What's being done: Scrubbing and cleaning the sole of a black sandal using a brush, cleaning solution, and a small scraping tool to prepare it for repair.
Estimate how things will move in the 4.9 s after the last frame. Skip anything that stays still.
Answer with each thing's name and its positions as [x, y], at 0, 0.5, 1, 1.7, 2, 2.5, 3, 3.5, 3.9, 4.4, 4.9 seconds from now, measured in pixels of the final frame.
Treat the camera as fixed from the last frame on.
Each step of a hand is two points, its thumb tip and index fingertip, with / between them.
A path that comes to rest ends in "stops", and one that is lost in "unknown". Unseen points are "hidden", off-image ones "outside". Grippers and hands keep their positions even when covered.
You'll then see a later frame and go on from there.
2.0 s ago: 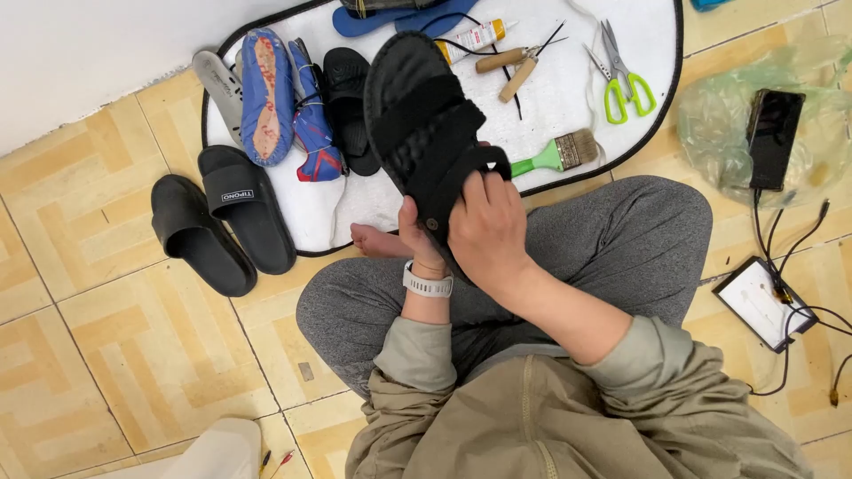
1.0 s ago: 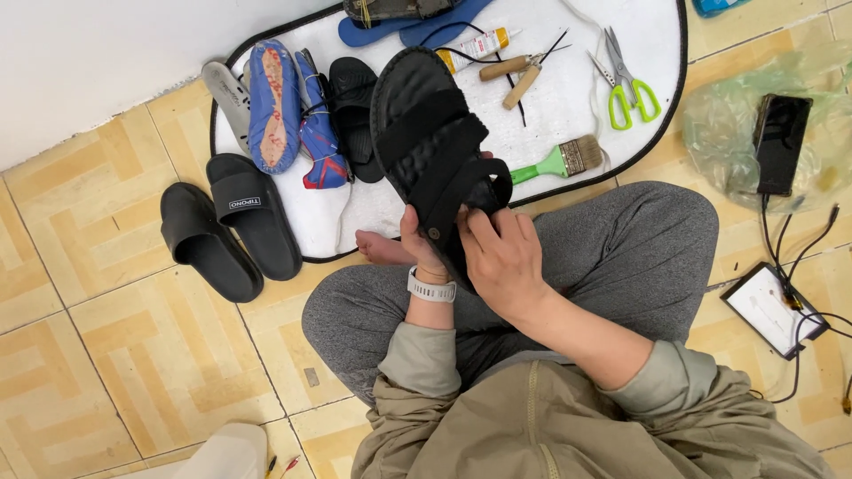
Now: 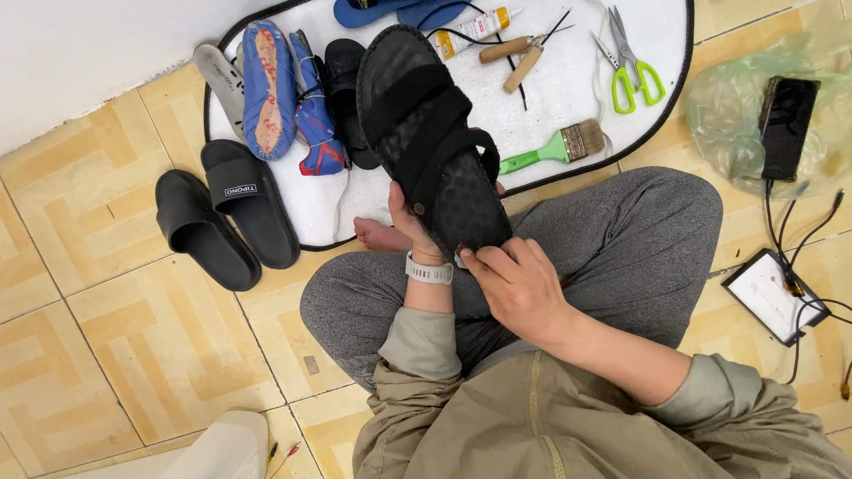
black strapped sandal: [429, 144] [420, 145] [428, 146] [405, 139] [390, 143] [416, 151] [411, 147] hidden hidden hidden [410, 141]
small brown sandpaper scraper: [461, 255] [443, 242] [482, 245] [463, 193] [463, 218] [464, 237] [468, 270] [521, 217] [479, 239] [486, 209] [470, 232]
left hand: [387, 197]/[417, 157] [381, 191]/[409, 155] [387, 179]/[427, 138] [386, 194]/[408, 152] [381, 191]/[408, 145] [385, 196]/[408, 156] [386, 197]/[414, 149] unknown
right hand: [475, 264]/[458, 251] [458, 236]/[454, 238] [501, 252]/[487, 240] [470, 190]/[467, 189] [468, 217]/[464, 214] [471, 242]/[464, 237] [478, 272]/[471, 279] [528, 202]/[512, 210] [473, 240]/[471, 241] [491, 215]/[484, 207] [475, 234]/[481, 231]

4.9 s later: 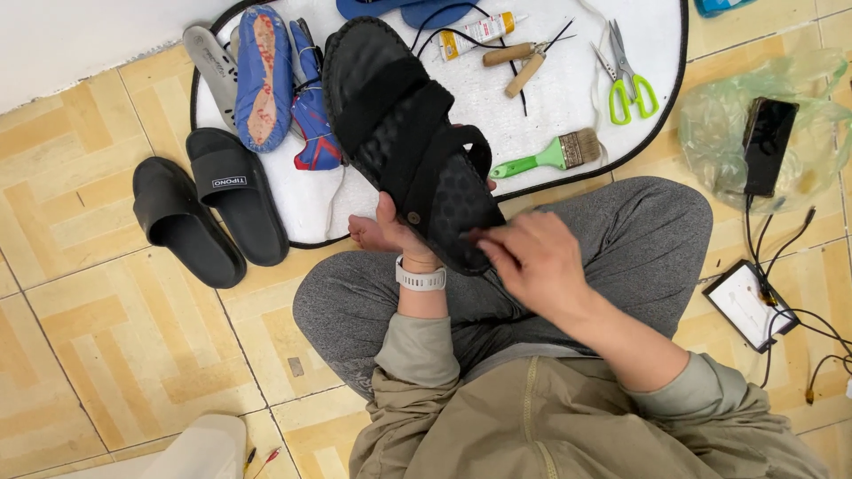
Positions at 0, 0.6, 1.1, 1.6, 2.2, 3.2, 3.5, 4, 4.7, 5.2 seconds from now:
black strapped sandal: [410, 142] [407, 153] [432, 153] [448, 160] [478, 175] [509, 209] [493, 203] [483, 219] [667, 193] [786, 472]
small brown sandpaper scraper: [475, 236] [483, 227] [517, 225] [498, 289] [501, 261] [484, 202] [487, 194] [481, 208] hidden hidden
left hand: [377, 200]/[376, 226] [386, 201]/[411, 153] [377, 199]/[417, 154] [406, 222]/[477, 152] [442, 216]/[466, 195] [483, 247]/[493, 215] [472, 247]/[475, 217] [460, 258]/[469, 224] [618, 245]/[654, 205] [740, 280]/[738, 248]
right hand: [480, 238]/[486, 235] [486, 234]/[490, 230] [505, 224]/[502, 227] [502, 288]/[514, 288] [517, 268]/[504, 254] [494, 192]/[491, 193] [493, 182]/[500, 189] [484, 188]/[487, 196] [675, 334]/[671, 323] outside

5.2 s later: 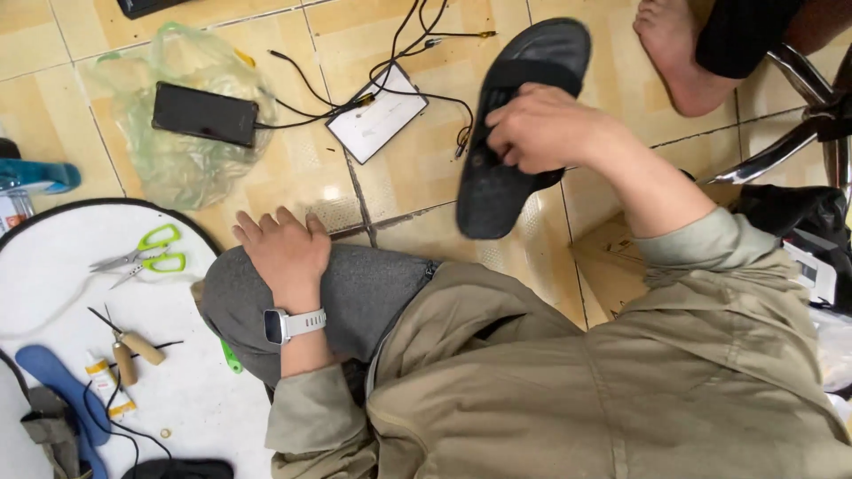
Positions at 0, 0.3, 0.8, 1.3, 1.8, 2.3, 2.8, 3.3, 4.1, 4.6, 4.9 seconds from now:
black strapped sandal: [516, 126] [590, 89] [566, 104] [566, 104] [566, 96] [566, 111] [567, 112] [567, 112] [563, 93] [563, 111] [563, 111]
small brown sandpaper scraper: hidden hidden hidden hidden [571, 115] [580, 127] [619, 119] hidden hidden hidden hidden
left hand: [311, 219]/[285, 222] [298, 218]/[287, 245] [314, 232]/[294, 237] [320, 230]/[295, 236] [322, 222]/[295, 231] [326, 221]/[299, 230] [340, 223]/[313, 232] [357, 233]/[325, 241] stops
right hand: [513, 158]/[515, 155] [594, 115]/[590, 116] [527, 207]/[521, 201] [537, 181]/[540, 177] [590, 94]/[584, 91] [594, 109]/[588, 106] [642, 100]/[631, 94] [663, 117]/[665, 118] [554, 137]/[553, 140] [526, 172]/[539, 173] [594, 132]/[593, 129]

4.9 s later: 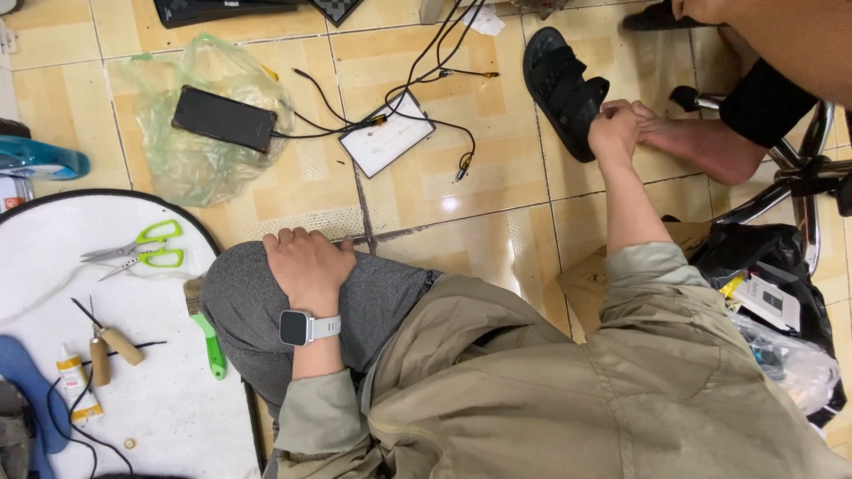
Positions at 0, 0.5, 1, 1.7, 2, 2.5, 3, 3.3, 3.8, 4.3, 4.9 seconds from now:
black strapped sandal: [658, 17] [658, 17] [520, 213] [542, 221] [441, 313] outside [187, 460] [168, 477] [168, 477] [168, 477] [194, 444]
small brown sandpaper scraper: hidden hidden hidden hidden [531, 278] [100, 448] [242, 415] [198, 314] hidden hidden hidden
green-handled paintbrush: [205, 326] [205, 326] [205, 326] [205, 326] [205, 326] [205, 326] [205, 326] [205, 326] [179, 398] [225, 334] [138, 381]
left hand: [348, 236]/[316, 247] [351, 231]/[319, 239] [352, 238]/[319, 246] [369, 258]/[335, 258] [409, 400]/[386, 365] outside [258, 456]/[261, 463] [278, 399]/[295, 410] [261, 398]/[276, 420] [277, 406]/[286, 429] [291, 439]/[215, 443]
right hand: [603, 115]/[602, 111] [502, 197]/[495, 189] [517, 235]/[526, 223] [557, 210]/[567, 210] [502, 267]/[516, 263] [72, 465]/[75, 452] [236, 425]/[239, 420] [202, 315]/[193, 328] [259, 334]/[237, 340] [260, 280]/[261, 276] [189, 328]/[192, 328]

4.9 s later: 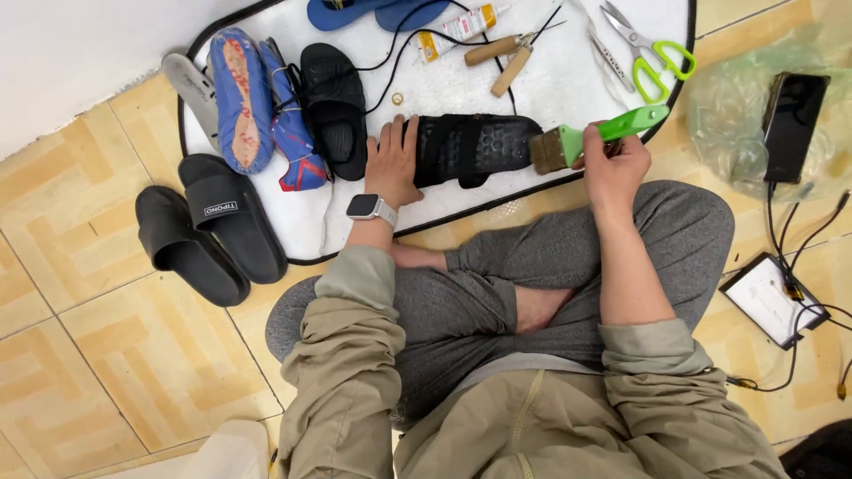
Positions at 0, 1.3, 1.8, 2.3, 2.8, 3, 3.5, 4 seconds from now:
black strapped sandal: [455, 148] [439, 162] [438, 158] [437, 159] [435, 157] [438, 157] stops
green-handled paintbrush: [586, 138] [566, 114] [520, 135] [567, 110] [535, 121] [568, 103] [533, 124] [529, 104]
left hand: [414, 196]/[411, 115] [398, 216]/[393, 132] [397, 212]/[396, 125] [396, 215]/[392, 127] [393, 210]/[390, 126] [394, 211]/[390, 127] [393, 209]/[397, 123] [392, 195]/[415, 121]
right hand: [594, 131]/[590, 130] [565, 121]/[565, 123] [525, 135]/[522, 137] [576, 118]/[574, 117] [535, 128]/[531, 132] [563, 117]/[572, 126] [534, 133]/[531, 137] [515, 132]/[526, 121]

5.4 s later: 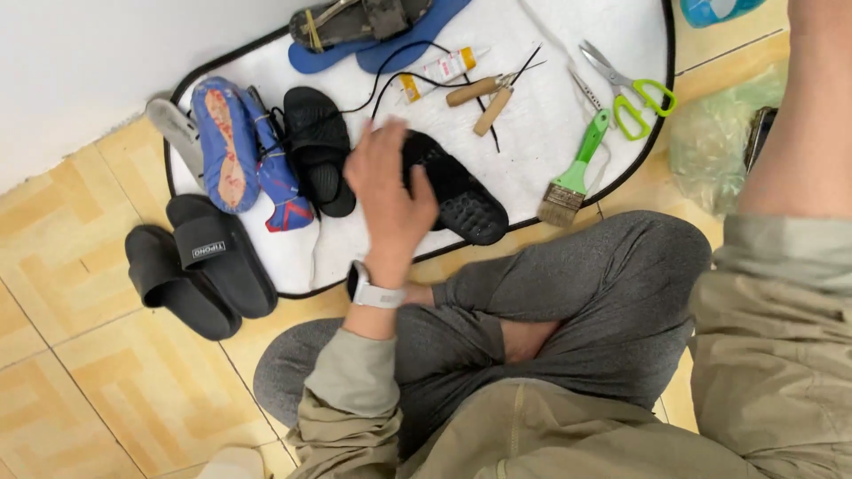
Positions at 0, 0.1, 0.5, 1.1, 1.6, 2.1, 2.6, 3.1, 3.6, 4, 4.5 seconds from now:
small brown sandpaper scraper: hidden hidden [602, 234] [561, 240] [388, 230] [373, 225] [268, 223] [266, 222] [275, 222] stops
blue spray bottle: [719, 9] [662, 47] [536, 186] [549, 185] [556, 275] [583, 273] [532, 244] [478, 220] [475, 213] [514, 221] [580, 248]
left hand: [423, 173]/[413, 124] [515, 209]/[511, 177] [570, 223]/[580, 217] [535, 255]/[546, 240] [374, 244]/[380, 236] [357, 238]/[364, 230] [254, 243]/[261, 232] [255, 241]/[256, 230] [264, 240]/[267, 229] stops

